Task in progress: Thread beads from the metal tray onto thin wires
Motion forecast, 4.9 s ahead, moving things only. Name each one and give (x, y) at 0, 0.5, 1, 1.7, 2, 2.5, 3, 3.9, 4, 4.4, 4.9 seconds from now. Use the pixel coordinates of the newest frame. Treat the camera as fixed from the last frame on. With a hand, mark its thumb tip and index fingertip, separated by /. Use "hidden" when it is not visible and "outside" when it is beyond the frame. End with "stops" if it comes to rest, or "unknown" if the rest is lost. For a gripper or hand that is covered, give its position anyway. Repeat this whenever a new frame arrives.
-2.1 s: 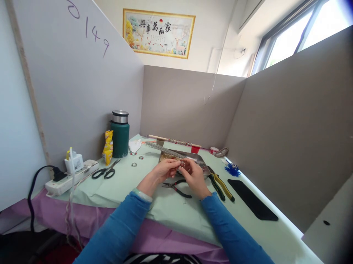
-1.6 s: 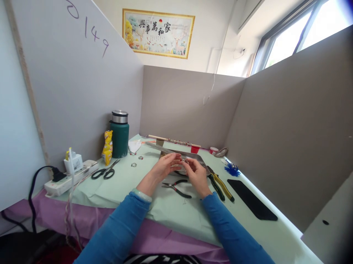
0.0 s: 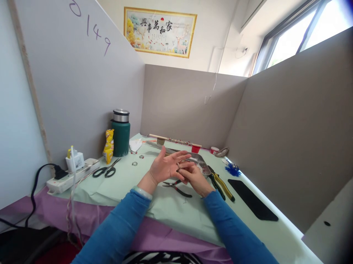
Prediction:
small beaded wire ring: (178, 167) (178, 168) (181, 165) (183, 163) (184, 166) (183, 161) (187, 161) (184, 161) (184, 161) (182, 165) (178, 162)
small beaded wire ring: (135, 164) (135, 164) (135, 164) (135, 164) (135, 164) (135, 164) (135, 164) (135, 164) (135, 164) (142, 161) (151, 159)
left hand: (165, 145)/(187, 152) (165, 145)/(188, 153) (166, 146)/(185, 158) (190, 182)/(189, 182) (192, 187)/(188, 186) (193, 186)/(188, 187) (186, 167)/(187, 162) (183, 160)/(183, 163) (184, 161)/(182, 164) (145, 155)/(147, 156) (152, 159)/(152, 157)
right hand: (179, 170)/(181, 174) (179, 168)/(183, 177) (180, 169)/(176, 167) (188, 163)/(185, 161) (184, 170)/(180, 165) (187, 165)/(184, 162) (194, 159)/(188, 157) (188, 162)/(186, 164) (187, 163)/(185, 164) (184, 164)/(182, 166) (180, 165)/(177, 162)

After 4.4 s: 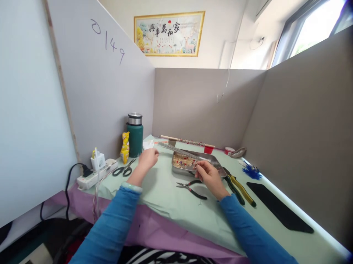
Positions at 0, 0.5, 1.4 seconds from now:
small beaded wire ring: (157, 162) (165, 159) hidden
left hand: (159, 156)/(160, 157) (166, 160)/(165, 158) (193, 168)/(192, 170)

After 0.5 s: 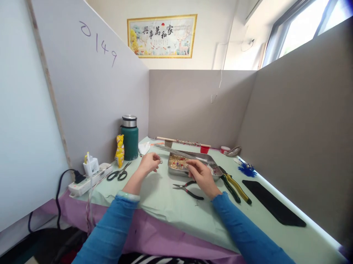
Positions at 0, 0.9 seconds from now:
left hand: (162, 162)/(161, 160) (189, 169)/(187, 171)

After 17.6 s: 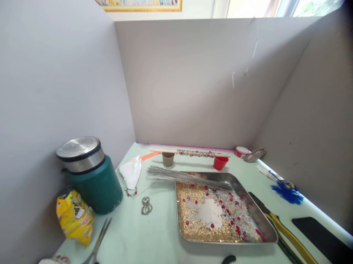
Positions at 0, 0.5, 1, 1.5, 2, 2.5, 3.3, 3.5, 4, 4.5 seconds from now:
small black-handled needle-nose pliers: (227, 260) (227, 260) (227, 260) (227, 260) (227, 260) (227, 260) (227, 260) (227, 260) (227, 260) outside

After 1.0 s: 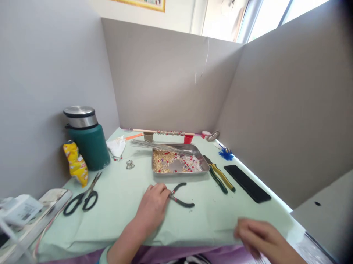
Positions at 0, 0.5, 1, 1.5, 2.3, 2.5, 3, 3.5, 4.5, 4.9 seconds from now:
small black-handled needle-nose pliers: (175, 197) (175, 197) (175, 197) (175, 197) (175, 197) (175, 197) (175, 197) (175, 195) (183, 191) (183, 190)
left hand: (168, 195)/(172, 196) (170, 196)/(173, 195) (169, 196)/(172, 196) (169, 195)/(172, 195) (168, 166)/(169, 164) (166, 166)/(166, 165) (174, 175)/(175, 174) (181, 201)/(181, 197) (170, 172)/(170, 169) (168, 171)/(168, 172)
right hand: (234, 216)/(230, 224) (216, 178)/(218, 174) (238, 180)/(248, 175) (234, 176)/(239, 168) (233, 177)/(242, 165) (240, 179)/(243, 173) (223, 173)/(221, 174) (199, 200)/(200, 195) (183, 204)/(183, 183) (183, 203)/(182, 186)

